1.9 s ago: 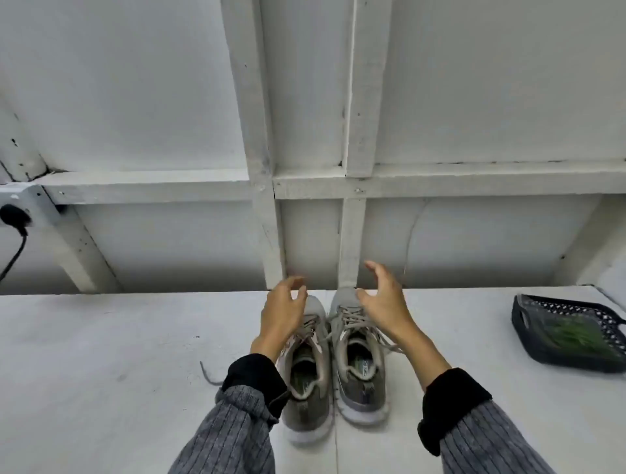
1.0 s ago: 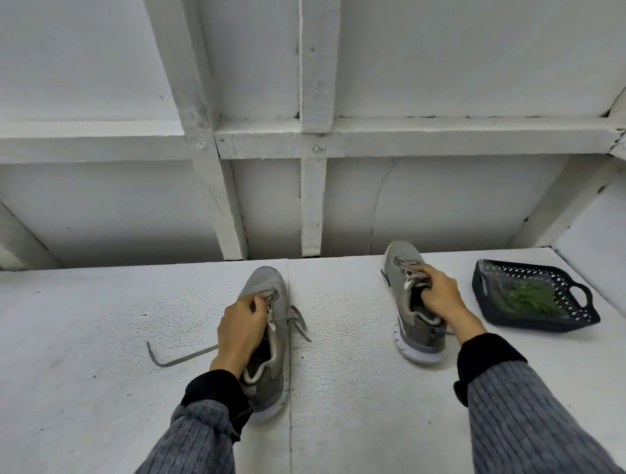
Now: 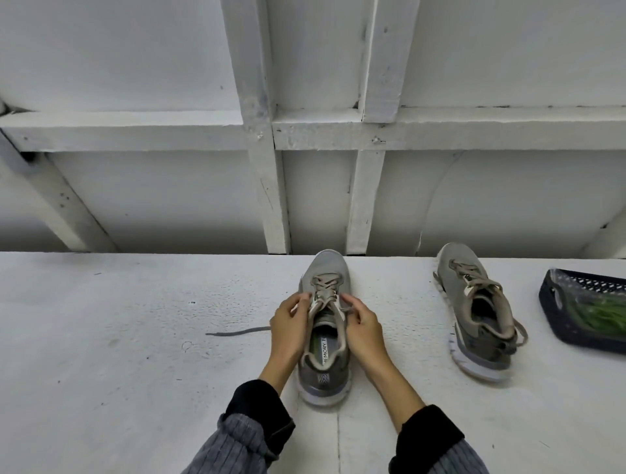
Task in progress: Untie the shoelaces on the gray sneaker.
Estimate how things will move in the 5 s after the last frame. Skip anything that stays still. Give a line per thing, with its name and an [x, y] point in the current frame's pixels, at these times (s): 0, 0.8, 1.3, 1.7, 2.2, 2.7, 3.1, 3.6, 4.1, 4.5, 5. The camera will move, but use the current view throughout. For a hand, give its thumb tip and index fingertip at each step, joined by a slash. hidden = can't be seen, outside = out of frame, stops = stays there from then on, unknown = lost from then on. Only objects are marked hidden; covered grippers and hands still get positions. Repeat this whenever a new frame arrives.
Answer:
gray sneaker: [325, 327] [341, 313] [332, 312] stops
gray shoelace: [327, 289] [342, 281] [337, 280] [335, 281] [334, 279] [331, 279] [326, 279] [338, 279] [327, 279] [332, 278] [341, 288]
left hand: [305, 294]/[316, 295] [337, 291]/[334, 288] [323, 286]/[322, 289] [326, 286]/[322, 287] [320, 283]/[317, 289] [315, 286]/[316, 292] stops
right hand: [351, 310]/[338, 292] [353, 287]/[351, 286] [378, 247]/[375, 247] [350, 282]/[349, 283] [353, 287]/[352, 283] [343, 283]/[341, 277] [327, 286]/[328, 281] [365, 286]/[366, 289] [332, 282]/[326, 274] [349, 265]/[345, 269] [365, 270]/[362, 276]

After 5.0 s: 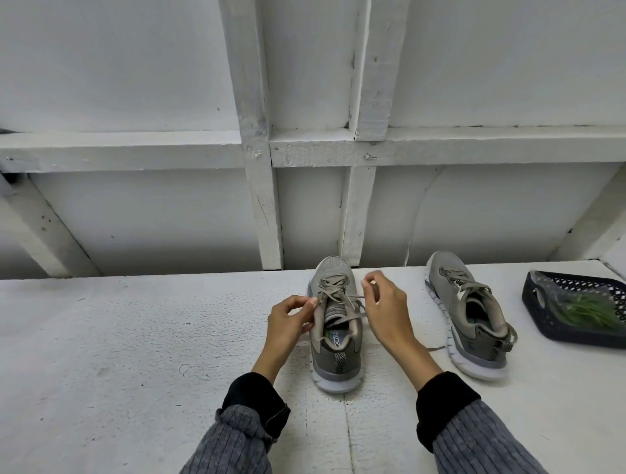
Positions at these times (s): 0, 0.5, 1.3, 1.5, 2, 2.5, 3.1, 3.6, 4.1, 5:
gray shoelace: [342, 298] [353, 301] [340, 292] [342, 291] [346, 292] [346, 293] [333, 290] [330, 291] [333, 291] [336, 288]
left hand: [316, 299]/[317, 304] [316, 298]/[317, 302] [313, 298]/[314, 298] [333, 296]/[340, 291] [335, 289]/[334, 289] [339, 290]/[341, 282] [299, 272]/[309, 278] [305, 296]/[307, 301] [310, 299]/[308, 320] [332, 295]/[326, 295]
right hand: [365, 280]/[362, 285] [388, 315]/[373, 294] [355, 306]/[359, 315] [359, 307]/[361, 316] [358, 307]/[360, 317] [360, 307]/[361, 315] [357, 307]/[359, 316] [358, 307]/[359, 316] [348, 298]/[353, 302] [349, 297]/[350, 299]

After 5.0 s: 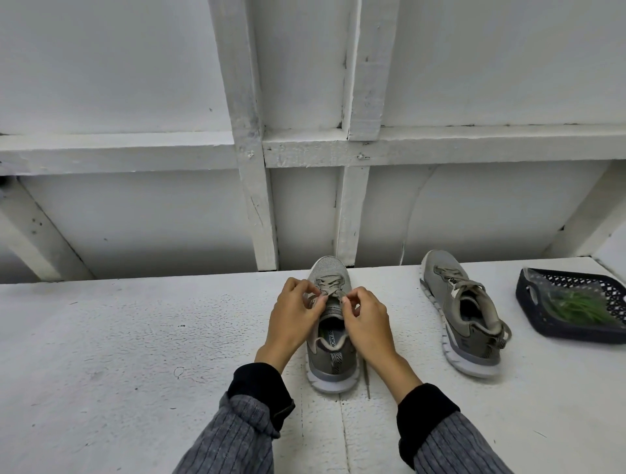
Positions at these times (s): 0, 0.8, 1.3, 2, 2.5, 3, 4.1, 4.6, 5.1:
gray shoelace: [331, 288] [330, 291] [322, 288] [328, 290] [318, 288] [340, 289] [345, 298] [327, 287] [327, 287]
left hand: [327, 295]/[320, 296] [307, 295]/[309, 301] [309, 299]/[309, 301] [307, 298]/[309, 300] [307, 299]/[308, 301] [307, 300]/[308, 301] [305, 300]/[307, 303] [311, 294]/[314, 303] [312, 294]/[315, 306]
right hand: [344, 297]/[345, 299] [353, 294]/[353, 307] [330, 287]/[326, 282] [358, 291]/[357, 292] [323, 293]/[317, 286] [390, 273]/[384, 273] [386, 266]/[381, 269] [350, 291]/[346, 295] [356, 291]/[353, 309]

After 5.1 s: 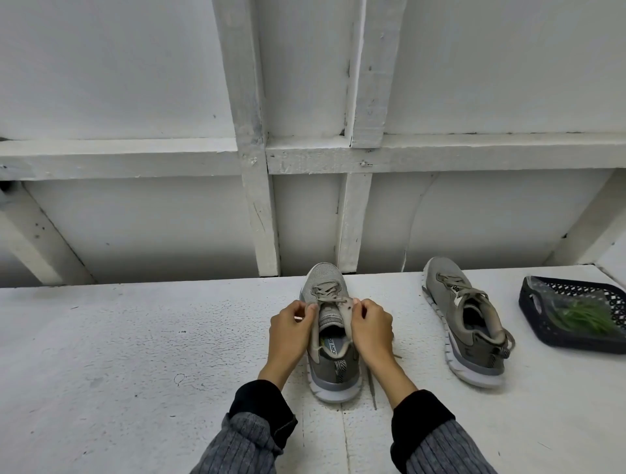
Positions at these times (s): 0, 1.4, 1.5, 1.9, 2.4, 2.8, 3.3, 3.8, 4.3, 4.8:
gray shoelace: [329, 293] [334, 290] [335, 292] [324, 297] [324, 290] [321, 297] [329, 293] [327, 293] [326, 295] [315, 295]
left hand: [314, 302]/[317, 313] [336, 291]/[337, 298] [328, 284]/[331, 292] [300, 268]/[308, 275] [302, 266]/[312, 276] [281, 295]/[283, 302] [321, 291]/[321, 295] [319, 294]/[314, 300] [304, 296]/[307, 309] [301, 303]/[303, 308]
right hand: [359, 298]/[355, 317] [359, 300]/[358, 320] [359, 300]/[359, 319] [358, 300]/[358, 319] [358, 300]/[358, 318] [357, 301]/[357, 319] [344, 296]/[346, 308] [337, 292]/[344, 299] [352, 294]/[352, 310] [323, 290]/[320, 282]

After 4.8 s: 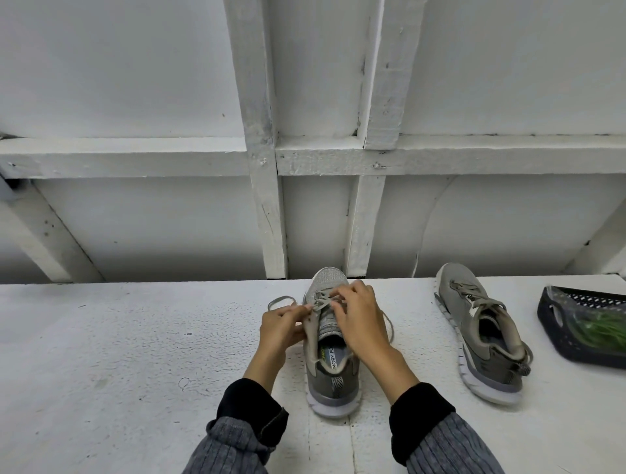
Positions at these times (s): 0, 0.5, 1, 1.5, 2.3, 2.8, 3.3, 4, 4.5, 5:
gray shoelace: [324, 301] [332, 300] [322, 302] [345, 302] [325, 302] [346, 307] [336, 304] [333, 302] [333, 302] [345, 306]
left hand: [309, 309]/[311, 314] [308, 310]/[310, 315] [308, 309]/[311, 315] [308, 309]/[310, 315] [308, 308]/[311, 317] [308, 309]/[311, 317] [310, 307]/[312, 318] [315, 305]/[316, 310] [306, 308]/[313, 314] [342, 305]/[340, 298]
right hand: [332, 296]/[330, 287] [356, 288]/[355, 290] [323, 305]/[319, 298] [402, 283]/[402, 282] [330, 302]/[328, 305] [387, 264]/[378, 271] [361, 304]/[355, 303] [352, 305]/[356, 321] [361, 309]/[359, 322] [362, 310]/[359, 325]

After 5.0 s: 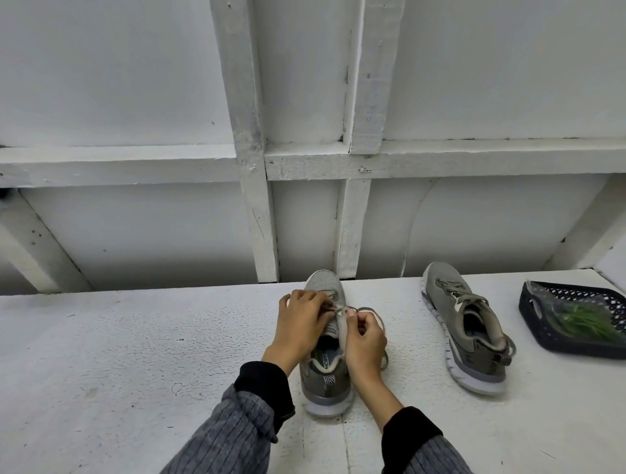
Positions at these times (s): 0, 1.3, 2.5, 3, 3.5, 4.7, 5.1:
gray shoelace: [335, 306] [337, 306] [332, 303] [337, 304] [317, 304] [323, 300] [323, 303]
left hand: [332, 305]/[330, 299] [332, 305]/[332, 298] [322, 294]/[327, 286] [332, 302]/[334, 307] [278, 272]/[285, 276] [313, 303]/[309, 305] [302, 301]/[301, 310]
right hand: [351, 309]/[349, 323] [351, 309]/[349, 324] [350, 311]/[351, 326] [350, 310]/[352, 325] [350, 309]/[351, 326] [334, 302]/[339, 312] [344, 301]/[347, 314]

